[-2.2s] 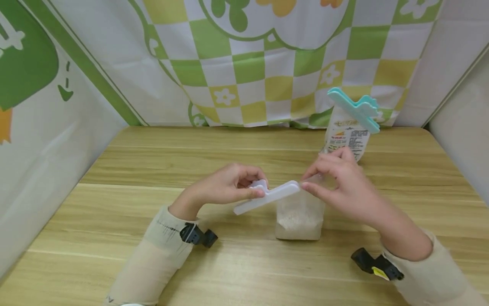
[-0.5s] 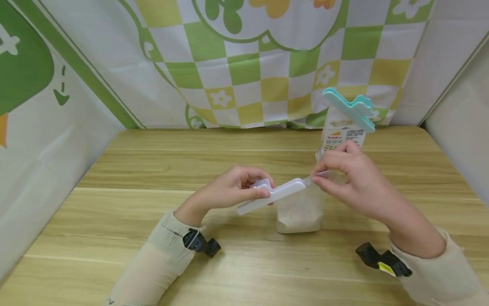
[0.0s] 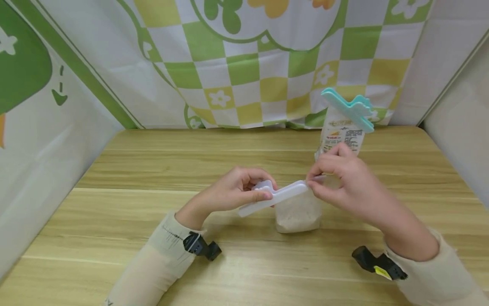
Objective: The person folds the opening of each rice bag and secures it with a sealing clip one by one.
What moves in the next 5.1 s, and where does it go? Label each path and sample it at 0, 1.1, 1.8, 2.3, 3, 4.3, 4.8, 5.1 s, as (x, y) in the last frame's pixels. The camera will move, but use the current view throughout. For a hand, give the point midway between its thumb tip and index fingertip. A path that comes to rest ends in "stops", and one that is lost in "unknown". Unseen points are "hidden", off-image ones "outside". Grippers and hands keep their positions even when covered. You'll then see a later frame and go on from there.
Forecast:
pale lavender sealing clip: (274, 196) (277, 197) (280, 195) (282, 194) (283, 194) (289, 194) stops
clear bag of rice: (299, 211) (301, 211) (301, 210) (300, 210) (297, 212) (286, 216) stops
left hand: (265, 193) (268, 194) (271, 191) (272, 191) (274, 191) (278, 193) (273, 194) (269, 196)
right hand: (301, 184) (305, 189) (314, 188) (314, 188) (310, 193) (297, 199) stops

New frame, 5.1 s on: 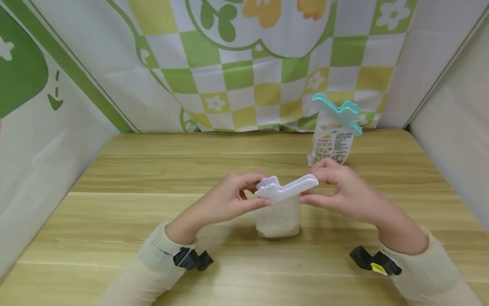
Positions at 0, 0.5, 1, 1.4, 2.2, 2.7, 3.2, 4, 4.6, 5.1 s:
pale lavender sealing clip: (282, 192) (281, 191) (281, 193) (281, 195) (277, 181) (273, 168) (266, 153) (263, 140) (263, 131) (263, 125)
clear bag of rice: (279, 215) (279, 215) (279, 217) (279, 217) (275, 207) (272, 193) (267, 179) (263, 165) (263, 156) (263, 151)
left hand: (264, 197) (260, 198) (251, 213) (258, 221) (254, 215) (252, 202) (247, 187) (244, 174) (244, 163) (244, 157)
right hand: (292, 196) (291, 203) (289, 211) (283, 222) (279, 214) (275, 200) (269, 185) (265, 170) (265, 161) (265, 155)

